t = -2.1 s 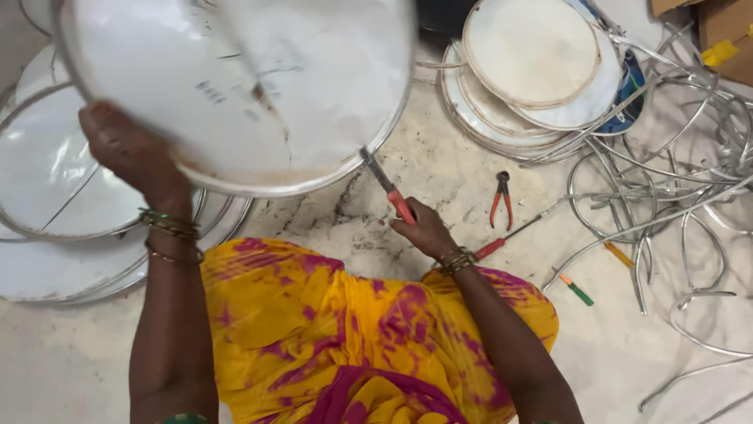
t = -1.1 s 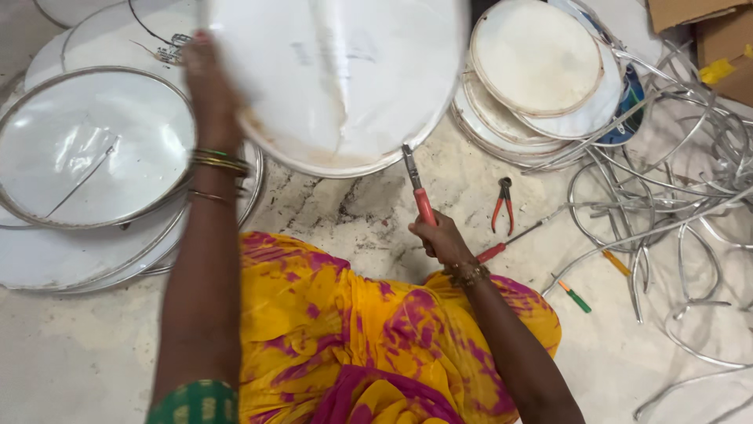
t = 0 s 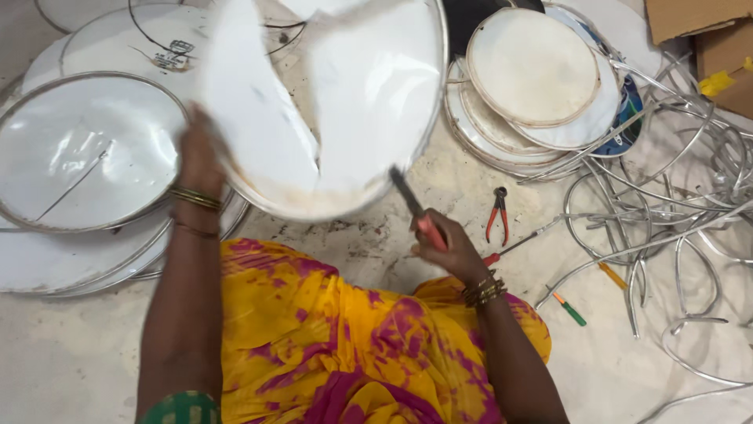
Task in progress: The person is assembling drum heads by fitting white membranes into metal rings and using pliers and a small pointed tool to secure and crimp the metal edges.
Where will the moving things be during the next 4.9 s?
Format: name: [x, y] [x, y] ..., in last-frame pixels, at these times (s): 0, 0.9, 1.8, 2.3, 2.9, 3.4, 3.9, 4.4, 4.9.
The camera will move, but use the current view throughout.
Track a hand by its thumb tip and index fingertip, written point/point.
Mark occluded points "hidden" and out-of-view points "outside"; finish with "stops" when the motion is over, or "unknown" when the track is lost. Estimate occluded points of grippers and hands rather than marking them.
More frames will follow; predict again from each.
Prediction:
torn white drum head with metal rim: [324, 94] [465, 106] [325, 221] [302, 209] [282, 244] [277, 236] [261, 208] [266, 233] [268, 146]
large red-handled pliers: [420, 214] [424, 207] [450, 231] [400, 170] [382, 221] [373, 206] [336, 167] [401, 211] [411, 196]
left hand: [192, 98]/[213, 116] [367, 148]/[375, 128] [332, 209]/[315, 153] [320, 153]/[294, 162] [270, 228]/[248, 224] [251, 215]/[225, 215] [225, 184]/[209, 202] [171, 226]/[179, 239] [193, 171]/[200, 178]
right hand: [413, 249]/[414, 231] [416, 231]/[422, 235] [508, 263]/[507, 220] [459, 194]/[451, 167] [435, 249]/[422, 187] [411, 237]/[393, 152] [374, 203]/[355, 132] [386, 244]/[394, 226] [393, 230]/[404, 218]

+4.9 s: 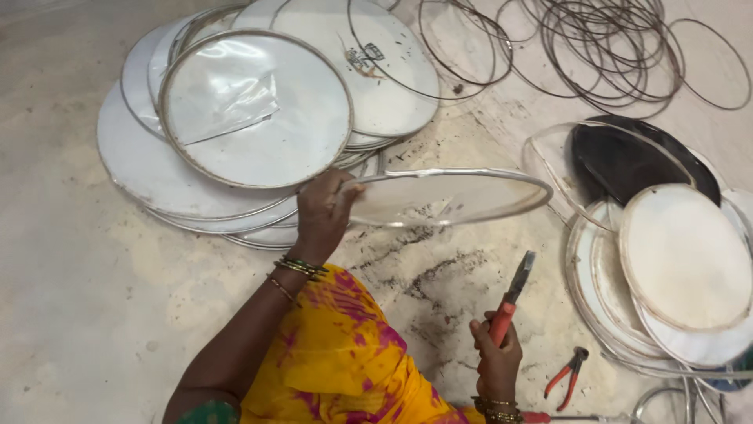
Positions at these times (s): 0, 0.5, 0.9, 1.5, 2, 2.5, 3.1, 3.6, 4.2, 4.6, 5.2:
torn white drum head with metal rim: [435, 198] [457, 246] [483, 266] [480, 293] [485, 296] [479, 295] [466, 290] [469, 289] [470, 290] [470, 290] [465, 286]
large red-handled pliers: [508, 302] [603, 326] [648, 379] [591, 407] [618, 402] [617, 399] [607, 370] [615, 367] [618, 369] [614, 366] [608, 359]
left hand: [357, 180]/[354, 186] [431, 185]/[409, 181] [489, 212]/[460, 204] [556, 283]/[528, 263] [566, 296]/[539, 273] [567, 299]/[539, 278] [564, 288]/[536, 271] [558, 285]/[532, 268] [552, 281]/[524, 264] stops
right hand: [473, 322]/[486, 314] [563, 343]/[588, 317] [608, 410]/[614, 375] outside/[582, 409] outside/[616, 414] outside/[612, 410] [592, 416]/[604, 384] outside/[612, 379] outside/[617, 381] outside/[613, 376] [591, 366]/[617, 361]

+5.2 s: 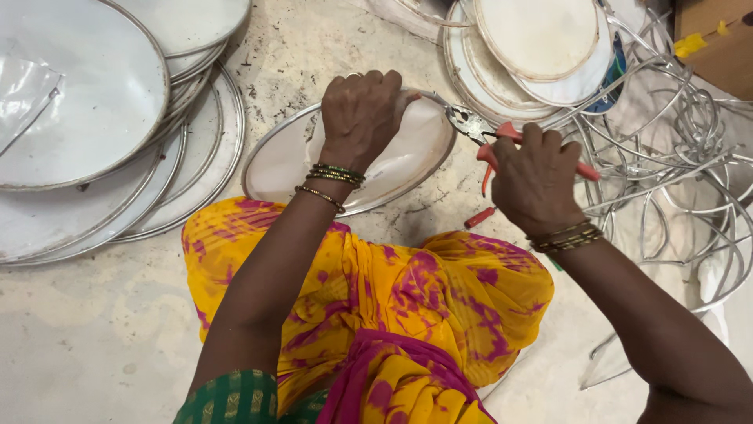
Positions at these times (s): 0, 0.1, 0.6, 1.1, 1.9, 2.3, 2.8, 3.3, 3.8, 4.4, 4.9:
torn white drum head with metal rim: [351, 153] [350, 154] [355, 165] [339, 183] [328, 168] [283, 201] [290, 23] [315, 20] [335, 24] [385, 39] [465, 63]
large red-handled pliers: [494, 140] [490, 141] [493, 181] [466, 223] [443, 193] [430, 211] [464, 216] [404, 234] [380, 229] [375, 242] [372, 245]
left hand: [418, 95]/[387, 97] [418, 94]/[387, 96] [407, 121]/[373, 116] [352, 151]/[317, 139] [285, 103]/[261, 106] [186, 162]/[211, 154] [173, 86]/[199, 64] [159, 73]/[202, 114] [225, 103]/[260, 129] [272, 137]/[292, 144] [341, 183]/[340, 174]
right hand: [484, 155]/[501, 137] [481, 156]/[504, 135] [501, 221]/[508, 164] [481, 268]/[462, 216] [432, 231]/[422, 191] [430, 243]/[416, 211] [462, 245]/[455, 223] [437, 276]/[399, 247] [417, 259]/[377, 237] [411, 266]/[375, 249] [411, 252]/[387, 265]

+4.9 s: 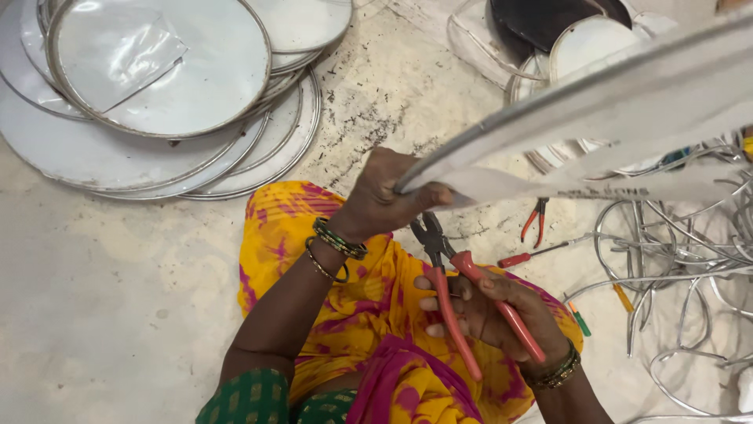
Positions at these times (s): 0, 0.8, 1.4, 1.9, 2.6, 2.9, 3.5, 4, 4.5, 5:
torn white drum head with metal rim: [588, 124] [606, 192] [574, 131] [563, 102] [545, 44] [514, 37] [541, 40] [578, 49] [491, 42] [563, 59]
large red-handled pliers: [448, 261] [433, 259] [429, 243] [441, 221] [457, 205] [451, 217] [454, 210] [455, 212] [452, 212] [448, 232]
left hand: [448, 198]/[442, 191] [474, 195]/[480, 181] [416, 65]/[416, 86] [409, 34]/[424, 39] [372, 15]/[380, 34] [400, 32]/[402, 65] [431, 62]/[431, 63] [452, 89]/[452, 69] [408, 71]/[414, 85] [431, 79]/[438, 71]
right hand: [486, 275]/[458, 283] [441, 282]/[403, 278] [424, 282]/[421, 271] [441, 241]/[446, 242] [460, 219]/[465, 203] [443, 241]/[438, 222] [477, 237]/[445, 217] [488, 224]/[464, 241] [485, 218]/[465, 240] [468, 244]/[449, 233]

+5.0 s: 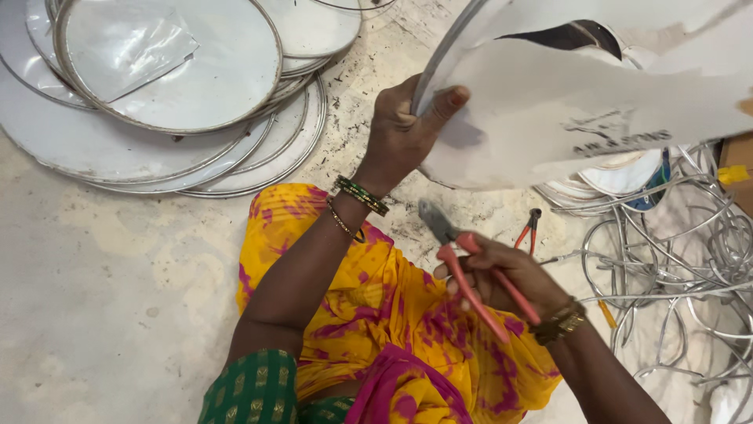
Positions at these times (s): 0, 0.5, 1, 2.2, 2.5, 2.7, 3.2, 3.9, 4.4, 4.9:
torn white drum head with metal rim: [588, 88] [568, 65] [514, 56] [512, 55] [496, 57] [483, 58] [529, 66] [440, 67] [454, 71] [543, 90]
large red-handled pliers: [455, 244] [454, 250] [474, 249] [469, 224] [462, 228] [463, 225] [462, 234] [455, 232] [457, 234] [451, 248]
left hand: [463, 96]/[463, 88] [462, 64]/[462, 74] [409, 35]/[417, 65] [436, 84]/[443, 97] [406, 77]/[414, 103] [402, 81]/[413, 101] [418, 88]/[423, 102] [382, 88]/[395, 104] [390, 90]/[399, 111] [425, 82]/[430, 104]
right hand: [475, 256]/[455, 245] [455, 267]/[453, 257] [501, 286]/[463, 255] [497, 251]/[478, 258] [495, 251]/[471, 257] [496, 243]/[471, 253] [492, 239]/[469, 239] [475, 257]/[458, 253] [484, 253]/[457, 236] [461, 282]/[430, 275]

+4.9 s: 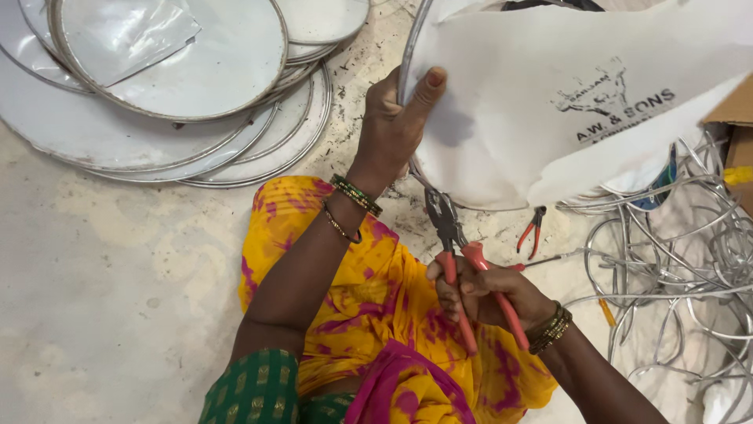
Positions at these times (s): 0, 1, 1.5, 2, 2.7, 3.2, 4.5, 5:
torn white drum head with metal rim: [565, 88] [559, 111] [545, 91] [523, 72] [437, 171] [462, 169] [462, 151] [448, 153]
large red-handled pliers: [456, 250] [436, 238] [444, 223] [446, 199] [469, 260] [514, 271] [570, 188] [546, 165]
left hand: [439, 77]/[441, 98] [426, 45]/[422, 77] [415, 35]/[414, 58] [395, 42]/[393, 59] [459, 99]/[418, 43] [525, 129]/[490, 115] [526, 118]/[492, 115] [526, 111]/[497, 115]
right hand: [466, 285]/[433, 277] [439, 275]/[444, 262] [445, 245]/[455, 226] [444, 211]/[461, 190] [478, 296]/[441, 278] [531, 295]/[496, 275] [559, 211]/[568, 203] [534, 187]/[543, 179]

